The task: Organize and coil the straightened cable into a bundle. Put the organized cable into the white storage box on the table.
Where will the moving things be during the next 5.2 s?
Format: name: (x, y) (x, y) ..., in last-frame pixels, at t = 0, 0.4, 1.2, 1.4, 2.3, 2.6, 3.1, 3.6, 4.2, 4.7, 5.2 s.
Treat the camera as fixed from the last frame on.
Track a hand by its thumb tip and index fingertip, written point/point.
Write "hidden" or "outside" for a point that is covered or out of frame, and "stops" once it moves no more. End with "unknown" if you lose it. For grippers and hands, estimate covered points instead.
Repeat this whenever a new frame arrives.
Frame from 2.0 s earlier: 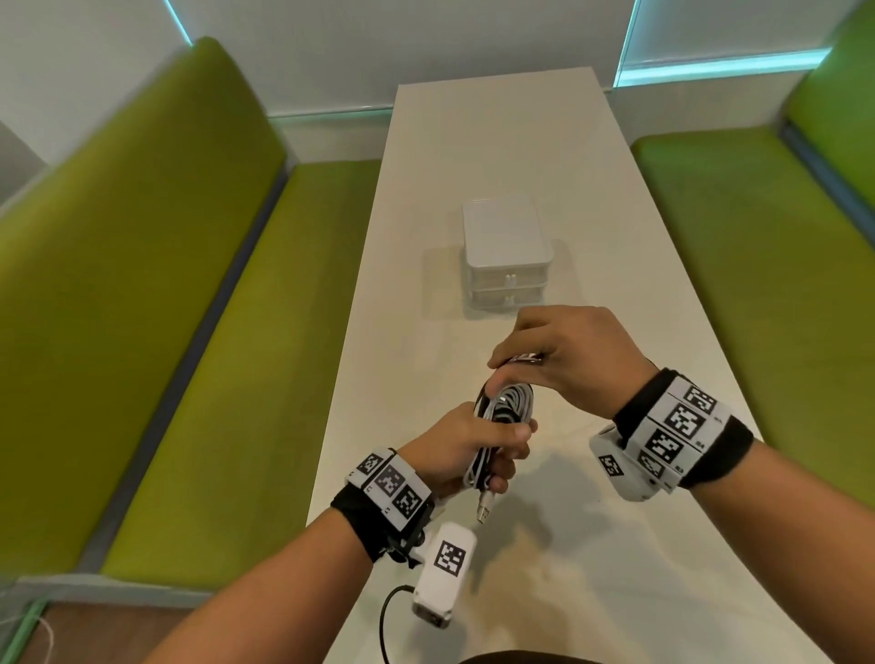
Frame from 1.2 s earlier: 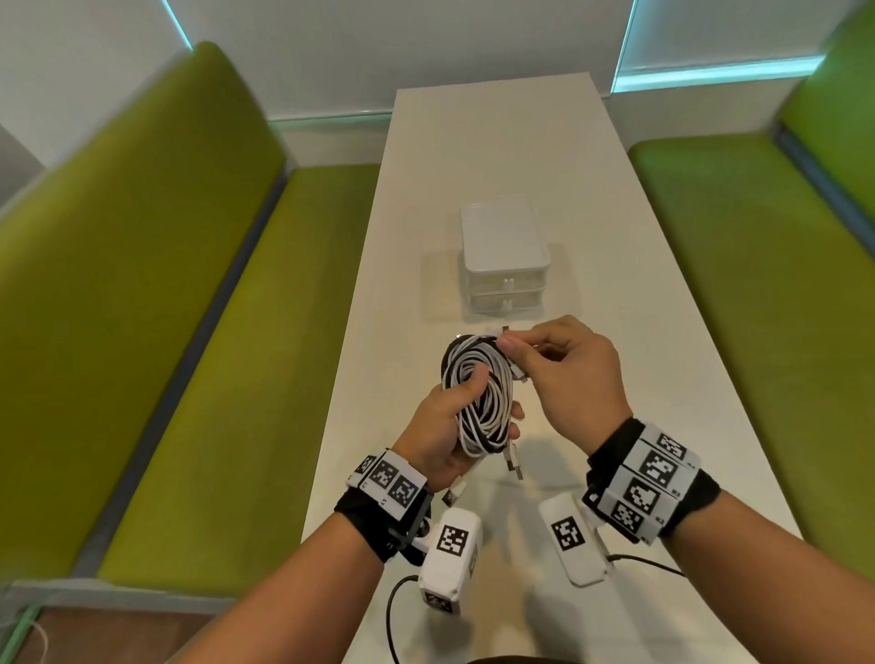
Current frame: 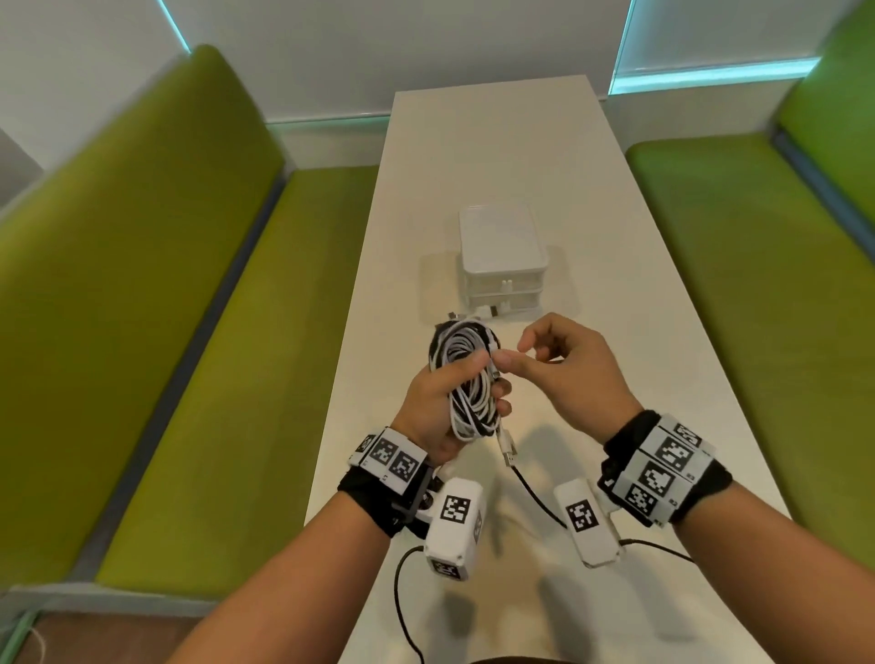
bundle of black and white cables: (468, 375) (409, 336) (464, 409) (481, 421) (493, 421) (484, 416) (513, 420) (512, 407) (517, 384) (470, 298) (495, 292)
left hand: (496, 356)/(508, 356) (422, 312)/(436, 317) (491, 395)/(496, 401) (490, 372)/(513, 410) (514, 455)/(517, 435) (512, 442)/(514, 419) (479, 425)/(502, 394) (491, 415)/(505, 354) (494, 394)/(506, 339) (445, 309)/(462, 273) (465, 289)/(490, 261)
right hand: (499, 352)/(524, 351) (473, 435)/(468, 424) (497, 376)/(468, 389) (498, 366)/(484, 357) (508, 368)/(484, 376) (506, 375)/(473, 361) (484, 448)/(482, 419) (495, 453)/(503, 398) (520, 402)/(517, 365) (538, 305)/(538, 313) (504, 317)/(507, 321)

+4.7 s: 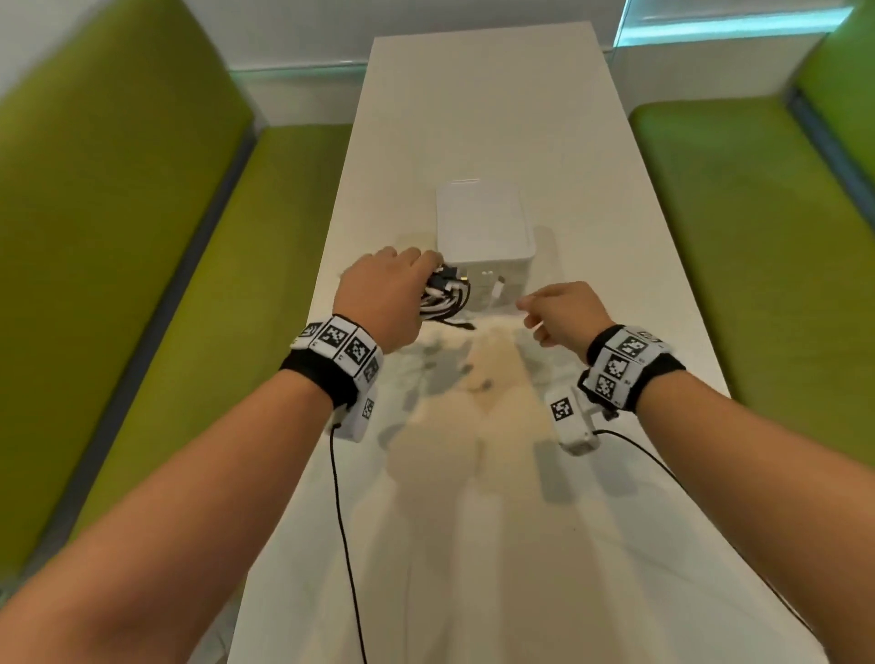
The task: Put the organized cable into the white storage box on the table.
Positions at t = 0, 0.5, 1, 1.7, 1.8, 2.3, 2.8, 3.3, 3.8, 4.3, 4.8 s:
bundle of black and white cables: (443, 294) (473, 285) (469, 281) (466, 310) (467, 308) (501, 310) (499, 307) (498, 330) (487, 338) stops
clear plastic drawer: (489, 300) (487, 318) (485, 335) (494, 349) (494, 349) (511, 336) (501, 346) (490, 357) stops
left hand: (413, 307)/(434, 265) (438, 282)/(469, 249) (434, 282)/(467, 250) (447, 335)/(437, 299) (451, 341)/(436, 307) (512, 334)/(479, 321) (508, 326)/(474, 316) (510, 338)/(471, 298) (486, 307)/(462, 291) (463, 311)/(466, 296) (446, 356)/(461, 333)
right hand: (521, 302)/(521, 310) (484, 311)/(487, 317) (486, 357)/(485, 376) (520, 344)/(528, 331) (520, 346)/(527, 331) (520, 337)/(514, 313) (518, 363)/(513, 323) (515, 357)/(510, 315) (520, 359)/(497, 306) (503, 382)/(487, 327) (516, 362)/(509, 364)

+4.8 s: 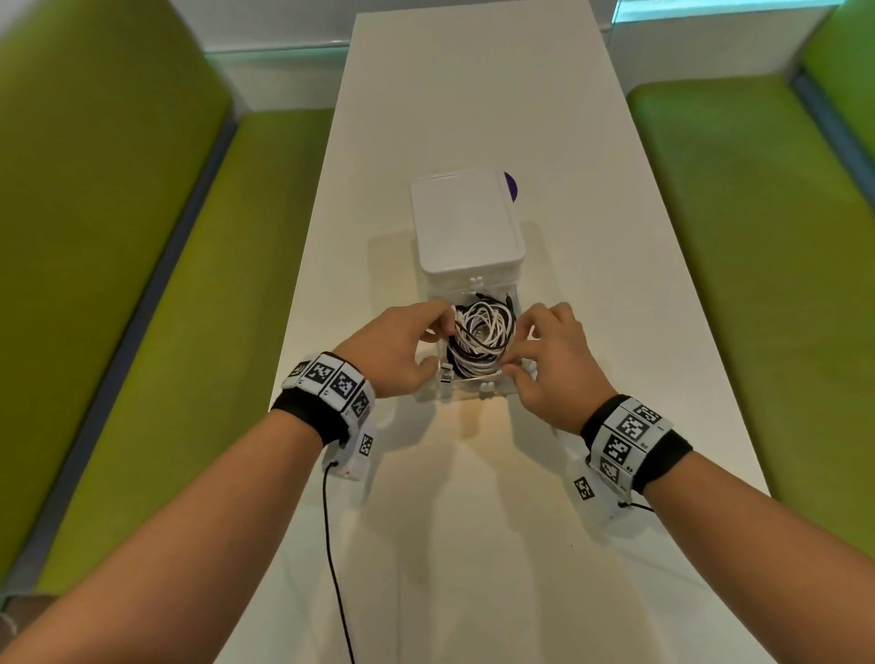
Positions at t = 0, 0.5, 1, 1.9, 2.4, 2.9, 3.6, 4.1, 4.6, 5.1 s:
bundle of black and white cables: (480, 337) (481, 331) (478, 335) (485, 329) (497, 332) (485, 328) stops
white storage box: (466, 233) (466, 233) (466, 233) (468, 230) (479, 243) (478, 246) stops
clear plastic drawer: (480, 361) (480, 361) (480, 361) (498, 351) (503, 347) (491, 348) (495, 341) stops
left hand: (434, 362)/(449, 338) (462, 372)/(455, 349) (464, 368)/(460, 335) (491, 380)/(481, 327) (494, 369)/(486, 311) (458, 364)/(471, 344) (470, 371)/(479, 354) (476, 344)/(484, 330) (463, 344)/(470, 343) (468, 356)/(478, 343)
right hand: (508, 367)/(501, 369) (494, 361)/(488, 356) (490, 362)/(487, 362) (499, 288)/(486, 241) (505, 287)/(490, 262) (499, 292)/(492, 264) (498, 299)/(491, 268) (501, 294)/(491, 266) (517, 339)/(493, 271) (514, 337)/(492, 269)

